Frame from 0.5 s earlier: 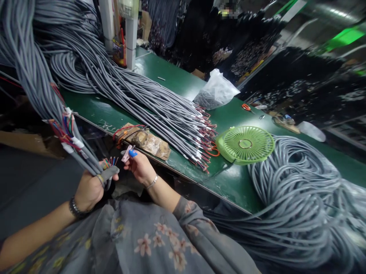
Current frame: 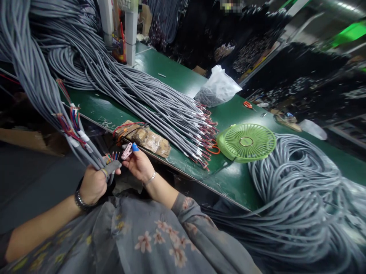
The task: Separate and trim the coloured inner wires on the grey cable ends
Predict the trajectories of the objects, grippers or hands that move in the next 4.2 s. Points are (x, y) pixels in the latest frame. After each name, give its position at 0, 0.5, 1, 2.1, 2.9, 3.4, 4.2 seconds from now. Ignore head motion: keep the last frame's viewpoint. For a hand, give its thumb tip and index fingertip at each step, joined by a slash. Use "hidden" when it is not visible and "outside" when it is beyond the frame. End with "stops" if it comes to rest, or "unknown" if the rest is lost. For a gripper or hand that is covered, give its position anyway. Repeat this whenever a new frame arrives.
bunch of grey cable ends with coloured wires: (89, 152) (93, 153) (89, 158) (16, 181) (88, 163) (108, 165) (101, 165)
left hand: (122, 162)/(115, 167) (124, 162)/(117, 167) (120, 168)/(114, 170) (63, 177)/(65, 187) (120, 176)/(111, 181) (125, 184)/(115, 187) (122, 178)/(115, 184)
right hand: (127, 138)/(125, 150) (131, 135)/(123, 146) (135, 143)/(132, 156) (120, 181)/(125, 184) (108, 195)/(113, 190) (106, 179)/(118, 175) (107, 174)/(116, 169)

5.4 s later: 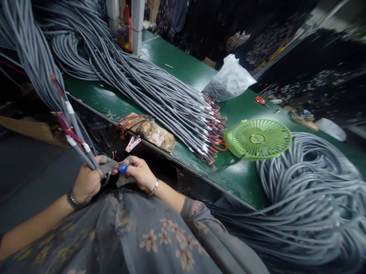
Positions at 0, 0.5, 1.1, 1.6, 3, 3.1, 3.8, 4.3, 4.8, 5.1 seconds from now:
bunch of grey cable ends with coloured wires: (88, 154) (87, 154) (93, 155) (100, 157) (87, 153) (86, 152) (112, 140) (113, 141) (102, 144) (105, 141)
left hand: (119, 163)/(112, 168) (121, 163)/(112, 169) (122, 166)/(114, 170) (125, 171)/(117, 175) (120, 165)/(111, 169) (120, 164)/(110, 169) (130, 164)/(122, 164) (130, 163)/(122, 163) (129, 165)/(118, 168) (128, 160)/(119, 161)

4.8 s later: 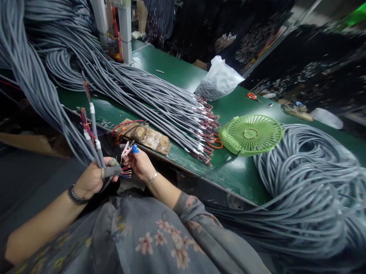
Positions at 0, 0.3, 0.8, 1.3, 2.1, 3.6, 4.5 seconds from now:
bunch of grey cable ends with coloured wires: (97, 152) (100, 149) (94, 153) (92, 153) (89, 159) (82, 157) (89, 154)
left hand: (126, 171)/(115, 175) (124, 166)/(116, 168) (123, 170)/(114, 174) (126, 165)/(116, 173) (125, 168)/(116, 177) (121, 163)/(113, 170) (124, 161)/(116, 167)

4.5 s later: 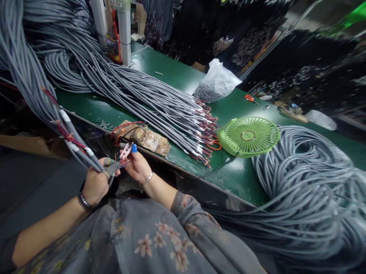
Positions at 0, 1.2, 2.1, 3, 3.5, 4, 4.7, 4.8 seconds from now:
bunch of grey cable ends with coloured wires: (88, 156) (90, 161) (100, 154) (98, 168) (86, 163) (90, 164) (93, 151) (96, 151)
left hand: (123, 163)/(115, 170) (123, 172)/(115, 180) (129, 167)/(123, 169) (126, 180)/(117, 185) (120, 173)/(112, 180) (121, 173)/(116, 181) (127, 165)/(117, 173) (128, 166)/(118, 173)
right hand: (128, 137)/(121, 148) (123, 153)/(128, 162) (125, 140)/(123, 149) (108, 170)/(119, 171) (117, 165)/(121, 170) (108, 168)/(118, 168) (126, 138)/(122, 151) (127, 139)/(122, 150)

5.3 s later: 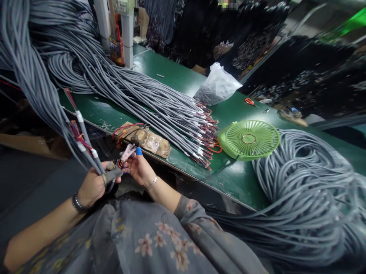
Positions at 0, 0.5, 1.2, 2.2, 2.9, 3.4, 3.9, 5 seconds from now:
bunch of grey cable ends with coloured wires: (93, 158) (92, 163) (93, 154) (84, 156) (86, 155) (86, 156) (98, 166) (87, 154)
left hand: (126, 170)/(117, 178) (122, 173)/(116, 181) (126, 165)/(117, 172) (122, 163)/(114, 169) (123, 163)/(113, 169) (121, 164)/(114, 172) (125, 178)/(117, 183) (123, 164)/(114, 170)
right hand: (130, 141)/(123, 157) (113, 168)/(122, 169) (128, 138)/(122, 152) (124, 144)/(125, 155) (126, 138)/(121, 150) (128, 140)/(121, 156) (110, 171)/(121, 172) (128, 142)/(124, 155)

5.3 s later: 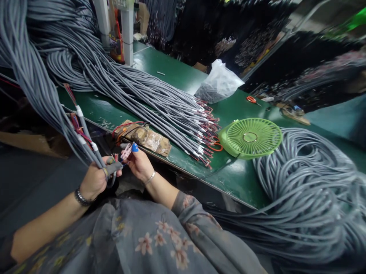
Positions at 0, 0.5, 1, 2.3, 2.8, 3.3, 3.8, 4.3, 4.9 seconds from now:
bunch of grey cable ends with coloured wires: (94, 152) (82, 159) (87, 155) (84, 154) (75, 158) (84, 150) (82, 158) (80, 161) (109, 169)
left hand: (125, 163)/(116, 169) (120, 166)/(112, 173) (123, 163)/(115, 170) (118, 161)/(112, 165) (114, 163)/(103, 169) (119, 157)/(112, 161) (117, 164)/(110, 167) (116, 166)/(109, 169) (126, 184)/(118, 184)
right hand: (129, 136)/(122, 148) (126, 138)/(124, 152) (130, 137)/(123, 153) (128, 138)/(125, 149) (124, 141)/(126, 152) (127, 136)/(124, 148) (133, 137)/(127, 151) (130, 149)/(130, 159) (107, 181)/(114, 177)

